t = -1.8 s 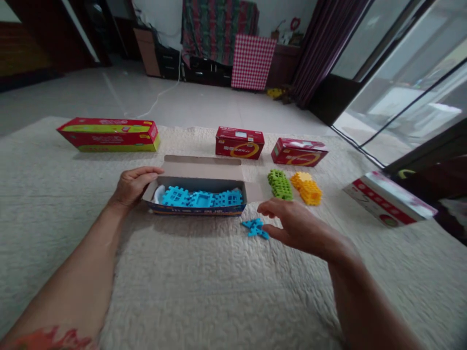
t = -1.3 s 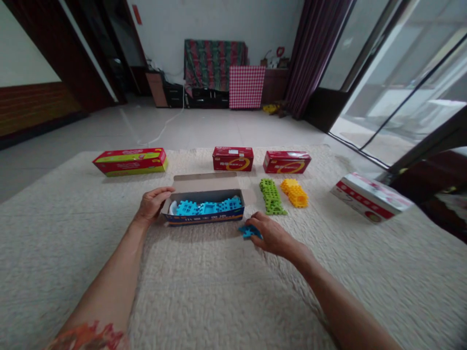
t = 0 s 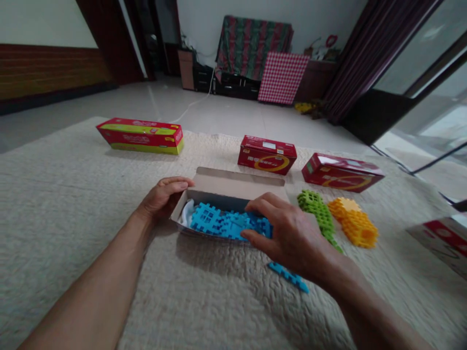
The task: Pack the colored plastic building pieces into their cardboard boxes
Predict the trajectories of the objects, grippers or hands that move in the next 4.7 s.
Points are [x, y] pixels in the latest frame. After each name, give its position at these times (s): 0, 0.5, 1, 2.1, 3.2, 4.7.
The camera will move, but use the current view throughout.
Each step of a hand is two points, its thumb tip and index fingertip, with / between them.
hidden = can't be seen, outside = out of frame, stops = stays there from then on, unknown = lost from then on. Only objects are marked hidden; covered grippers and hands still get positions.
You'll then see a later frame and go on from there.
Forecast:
blue cardboard box: [228, 214] [228, 214] [228, 214] [228, 214] [228, 214] [232, 228]
blue triangular building piece: [255, 226] [258, 222] [239, 230] [239, 230] hidden hidden
left hand: [189, 186]/[191, 184] [188, 187]/[192, 184] [189, 187]/[193, 184] [189, 187]/[192, 185] [189, 189]/[193, 184] [189, 202]/[187, 198]
right hand: [248, 229]/[247, 213] [250, 225]/[248, 208] [253, 216]/[255, 205] [294, 290]/[288, 273] [315, 235]/[315, 219] [303, 253]/[302, 250]

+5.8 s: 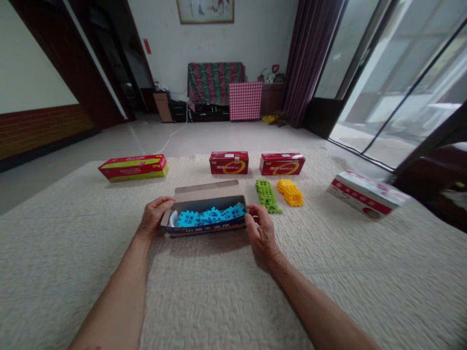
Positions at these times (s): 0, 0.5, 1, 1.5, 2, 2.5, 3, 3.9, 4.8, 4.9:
left hand: [175, 202]/[174, 200] [179, 202]/[178, 202] [174, 198]/[174, 189] [161, 200]/[164, 190] [180, 205]/[174, 185] [168, 202]/[171, 186] [173, 205]/[175, 200] [176, 207]/[179, 199] stops
right hand: [248, 215]/[246, 210] [254, 210]/[252, 212] [263, 204]/[261, 201] [255, 208]/[254, 196] [252, 207]/[254, 190] [249, 208]/[251, 186] [245, 213]/[246, 195] [247, 208]/[244, 204] stops

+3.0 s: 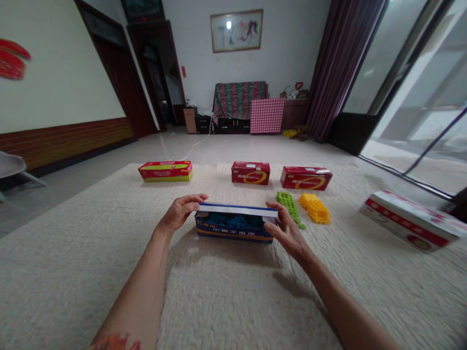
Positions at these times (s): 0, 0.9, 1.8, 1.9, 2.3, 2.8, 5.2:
blue cardboard box: [235, 222] [235, 220] [234, 221] [234, 221] [235, 221] [236, 222] [213, 193]
left hand: [200, 206]/[202, 202] [202, 208]/[204, 202] [199, 208]/[205, 204] [200, 208]/[205, 204] [201, 211]/[205, 205] [201, 214]/[207, 207] [189, 191]/[185, 190]
right hand: [267, 222]/[269, 204] [270, 217]/[267, 213] [270, 220]/[266, 215] [270, 219]/[266, 215] [270, 221]/[266, 216] [270, 226]/[265, 221] [236, 203]/[242, 186]

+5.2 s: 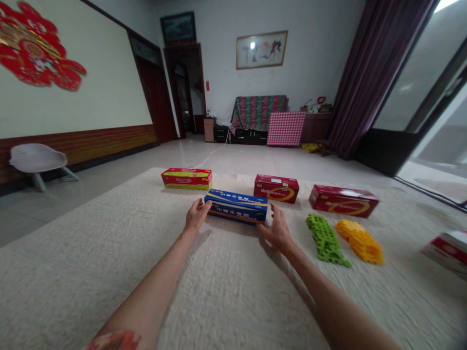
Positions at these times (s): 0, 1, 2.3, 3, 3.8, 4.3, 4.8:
blue cardboard box: [236, 207] [230, 187] [227, 184] stops
left hand: [211, 202]/[206, 200] [214, 191]/[210, 189] [243, 193]/[249, 183] [264, 186]/[263, 178] stops
right hand: [261, 221]/[269, 202] [251, 200]/[252, 195] [276, 190]/[279, 176] [292, 195]/[292, 187] [290, 198]/[291, 190] [290, 203]/[292, 191] [338, 206]/[331, 185]

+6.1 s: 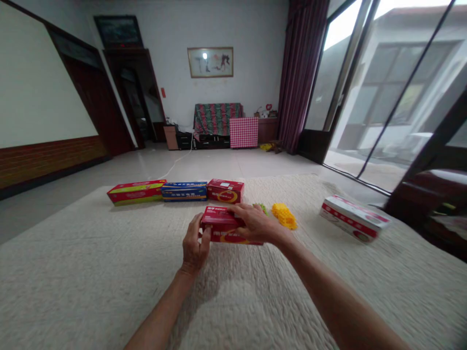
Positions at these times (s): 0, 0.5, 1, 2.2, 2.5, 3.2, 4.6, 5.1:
red cardboard box with gold ring: [232, 226] [229, 245] [230, 246] [228, 245] [231, 241] [234, 242] [232, 238] [229, 232]
left hand: [208, 228]/[206, 213] [205, 242]/[206, 231] [206, 241]/[205, 228] [207, 241]/[196, 223] [208, 242]/[197, 223] [214, 237]/[223, 228] [213, 224]/[221, 226] [218, 224]/[220, 228]
right hand: [238, 229]/[226, 212] [243, 242]/[235, 237] [249, 242]/[241, 240] [244, 233]/[240, 236] [244, 215]/[240, 212] [247, 234]/[245, 212] [256, 230]/[260, 229] [251, 228]/[251, 236]

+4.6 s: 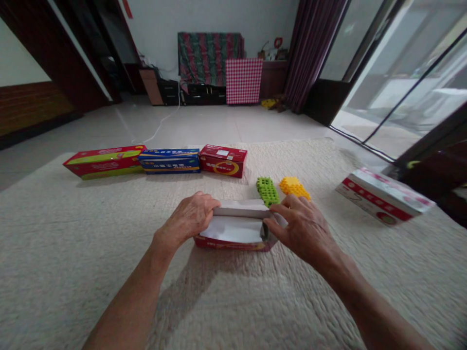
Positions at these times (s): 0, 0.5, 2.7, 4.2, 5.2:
red cardboard box with gold ring: [235, 227] [232, 220] [231, 221] [214, 221] [215, 222]
left hand: [210, 209]/[220, 210] [216, 209]/[219, 212] [213, 208]/[218, 211] [198, 201]/[199, 204] [198, 201]/[199, 202]
right hand: [268, 218]/[272, 215] [260, 216]/[261, 225] [221, 230]/[213, 235] [277, 215]/[278, 212] [269, 203]/[277, 194]

